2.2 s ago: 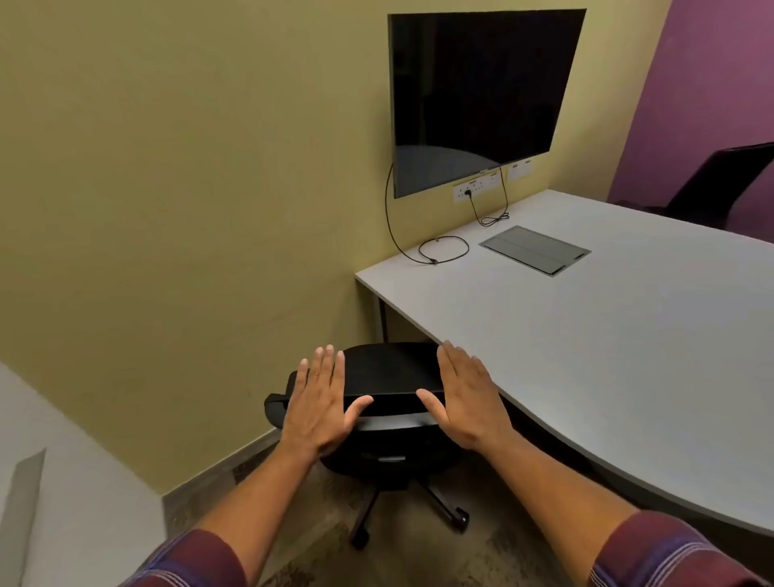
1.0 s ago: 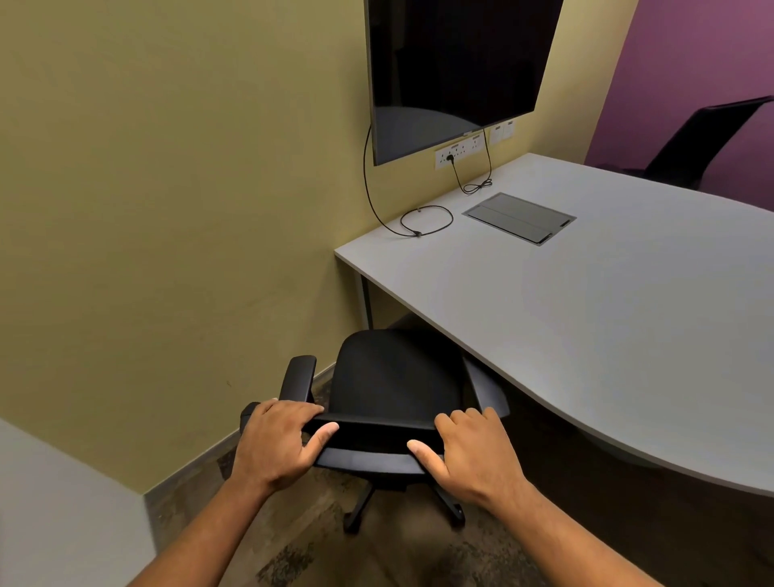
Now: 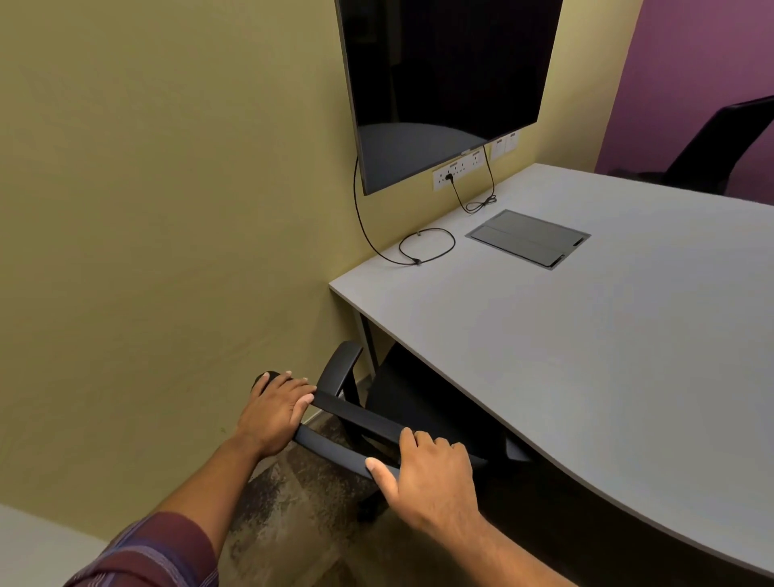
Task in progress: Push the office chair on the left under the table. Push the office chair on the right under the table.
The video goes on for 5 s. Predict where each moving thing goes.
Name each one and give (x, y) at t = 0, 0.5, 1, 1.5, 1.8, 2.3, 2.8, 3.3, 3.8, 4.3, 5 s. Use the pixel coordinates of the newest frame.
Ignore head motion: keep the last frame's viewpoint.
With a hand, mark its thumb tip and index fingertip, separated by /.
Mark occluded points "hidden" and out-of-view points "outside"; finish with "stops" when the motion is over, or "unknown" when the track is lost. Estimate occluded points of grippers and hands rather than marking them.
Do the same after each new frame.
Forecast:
black office chair: (387, 430) (376, 393) (373, 359) (375, 348) (375, 351) (400, 371) (418, 388) stops
left hand: (305, 391)/(314, 385) (317, 342)/(326, 343) (335, 303)/(342, 307) (337, 293)/(343, 298) (338, 291)/(345, 298) (377, 303)/(384, 304) (492, 350)/(504, 336) outside unknown
right hand: (367, 458)/(408, 435) (360, 401)/(398, 380) (361, 347)/(399, 350) (356, 330)/(392, 341) (358, 331)/(395, 333) (410, 335)/(452, 329) (548, 407)/(619, 410) outside unknown

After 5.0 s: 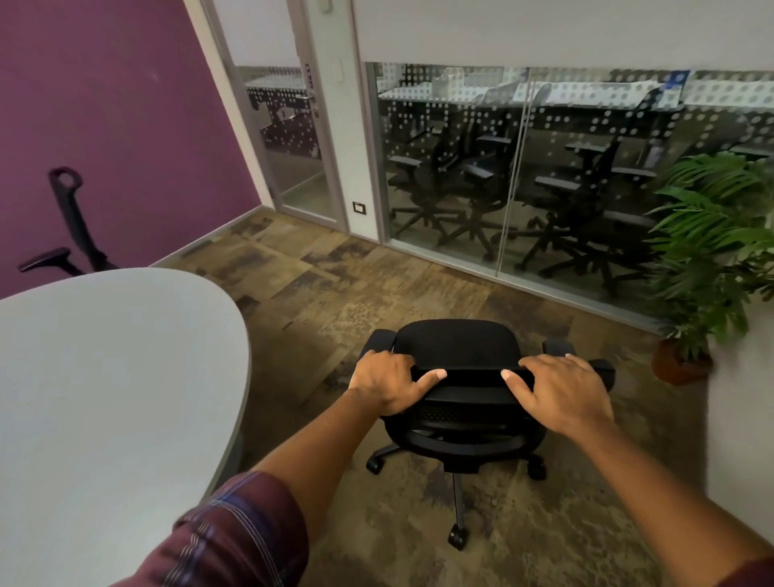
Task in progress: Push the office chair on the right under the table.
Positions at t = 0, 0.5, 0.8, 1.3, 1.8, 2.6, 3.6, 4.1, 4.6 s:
black office chair: (460, 397) (438, 417) (413, 437) (371, 487) (319, 509) (261, 514) (230, 498) (219, 492) (211, 497)
left hand: (443, 372)/(404, 378) (415, 412)/(373, 433) (392, 451)/(350, 482) (334, 547)/outside (268, 565)/outside (189, 533)/outside (154, 499)/(151, 551) (133, 497)/(133, 542) (120, 505)/(119, 550)
right hand: (507, 372)/(526, 366) (483, 402)/(498, 388) (464, 426)/(475, 406) (412, 474)/(418, 441) (335, 478)/(344, 444) (248, 447)/(251, 424) (206, 411)/(219, 402) (190, 408)/(216, 397) (185, 417)/(215, 403)

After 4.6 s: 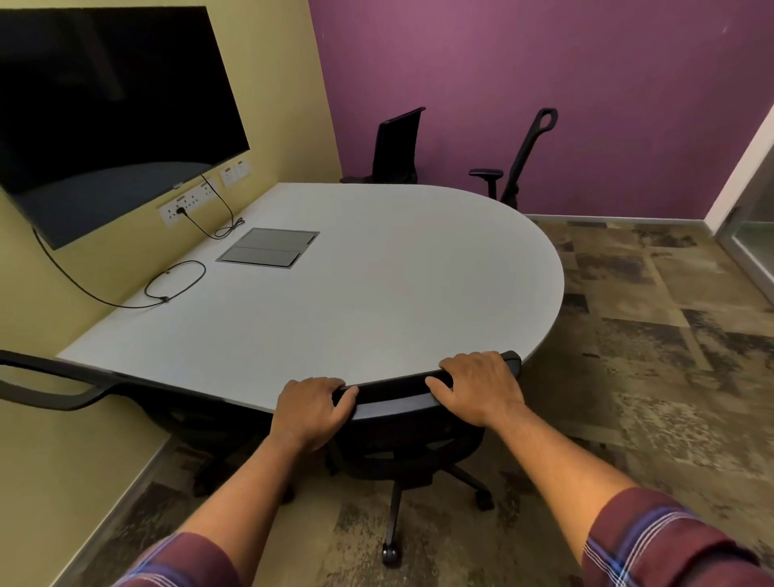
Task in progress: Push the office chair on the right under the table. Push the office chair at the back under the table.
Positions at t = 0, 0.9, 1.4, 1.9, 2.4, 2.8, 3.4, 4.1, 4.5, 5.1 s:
black office chair: (402, 426) (451, 172) stops
left hand: (355, 385)/(338, 402) (385, 321)/(362, 310) (453, 266)/(426, 245) (583, 217)/(543, 197) (641, 200)/(607, 184) (630, 176)/(605, 163) (625, 145)/(602, 135) (569, 111)/(537, 112) (561, 115)/(532, 123) (561, 101)/(531, 116)
right hand: (427, 376)/(455, 385) (440, 313)/(463, 293) (506, 260)/(533, 232) (637, 221)/(661, 197) (702, 196)/(717, 181) (679, 164)/(695, 153) (650, 142)/(658, 139) (585, 108)/(582, 99) (548, 110)/(537, 112) (534, 110)/(522, 119)

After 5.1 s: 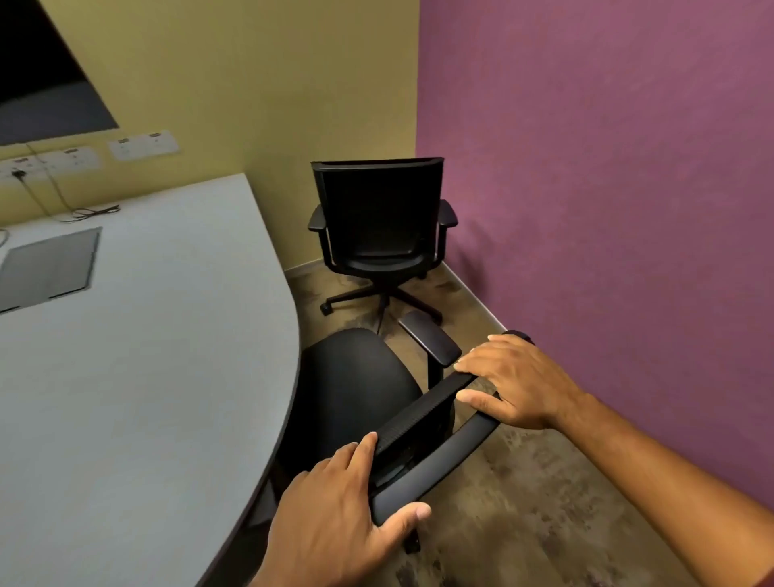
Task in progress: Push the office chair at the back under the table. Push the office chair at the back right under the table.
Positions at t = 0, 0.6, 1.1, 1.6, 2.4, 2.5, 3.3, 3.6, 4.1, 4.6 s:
black office chair: (389, 424) (402, 395) (383, 346) (364, 322) (350, 302) (346, 301) (319, 307) (320, 306) (327, 297) (309, 287)
left hand: (434, 500)/(387, 410) (498, 398)/(422, 360) (477, 299)/(405, 302) (437, 251)/(374, 265) (360, 238)/(356, 270) (354, 238)/(355, 269) (308, 258)/(314, 288) (312, 254)/(315, 287) (317, 247)/(289, 288) (341, 157)/(305, 167)
right hand: (461, 385)/(458, 365) (469, 315)/(460, 311) (427, 258)/(411, 259) (384, 229)/(368, 233) (339, 203)/(326, 219) (335, 203)/(323, 220) (307, 215)/(308, 223) (309, 213)/(309, 224) (336, 201)/(306, 200) (360, 156)/(344, 146)

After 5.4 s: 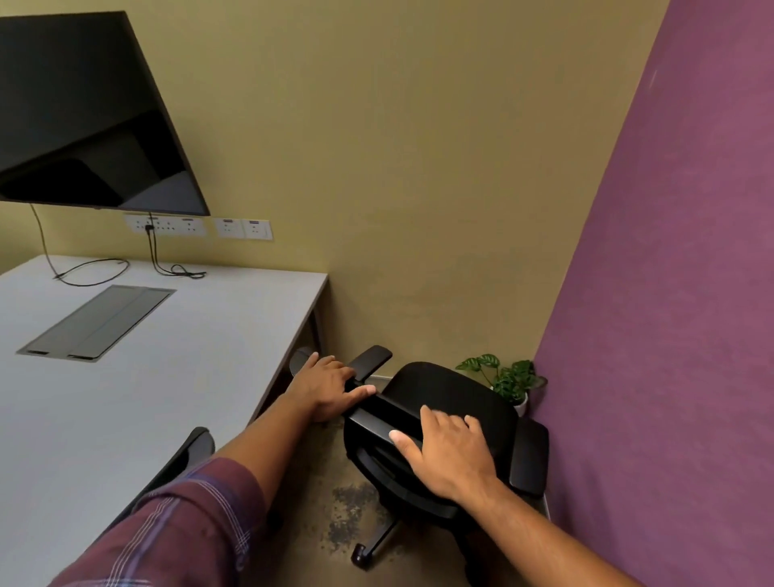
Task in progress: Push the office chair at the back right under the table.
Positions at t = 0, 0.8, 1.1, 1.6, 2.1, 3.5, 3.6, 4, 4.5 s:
black office chair: (417, 436) (395, 464) (388, 474) (398, 424) (407, 368) (381, 300) (378, 301) (390, 301) (395, 305)
left hand: (374, 384)/(351, 379) (367, 431)/(336, 438) (362, 444)/(331, 450) (384, 405)/(351, 434) (392, 364)/(367, 397) (367, 299)/(354, 330) (357, 303)/(348, 331) (371, 320)/(368, 341) (408, 334)/(399, 349)
right hand: (397, 428)/(429, 409) (438, 451)/(449, 432) (453, 435)/(451, 421) (451, 363)/(449, 365) (438, 321)/(435, 326) (396, 271)/(394, 277) (393, 273)/(393, 279) (405, 274)/(399, 278) (418, 272)/(410, 277)

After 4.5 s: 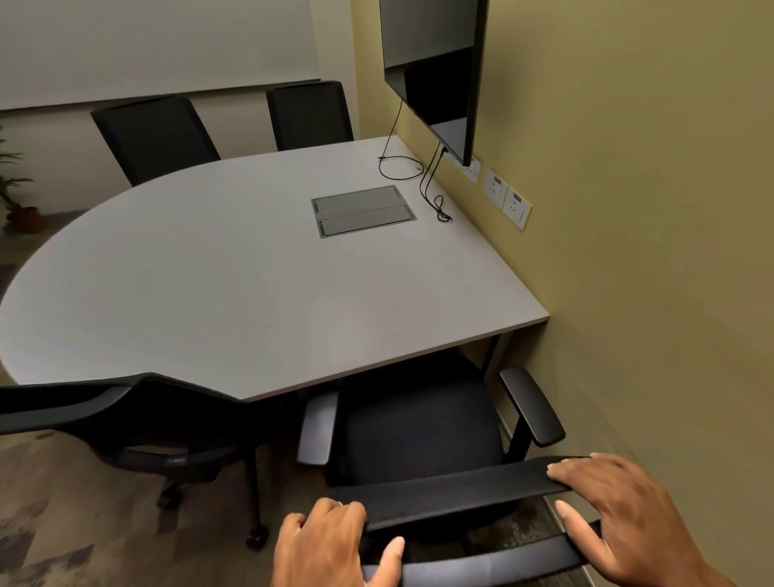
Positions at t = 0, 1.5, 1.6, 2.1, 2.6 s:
black office chair: (441, 490) (446, 411) (448, 394) (426, 366) (440, 356)
left hand: (398, 551)/(359, 550) (396, 411)/(374, 428) (396, 394)/(374, 410) (381, 337)/(352, 359) (394, 329)/(368, 355)
right hand: (563, 493)/(555, 474) (534, 363)/(529, 359) (529, 352)/(529, 352) (493, 318)/(501, 328) (499, 301)/(496, 304)

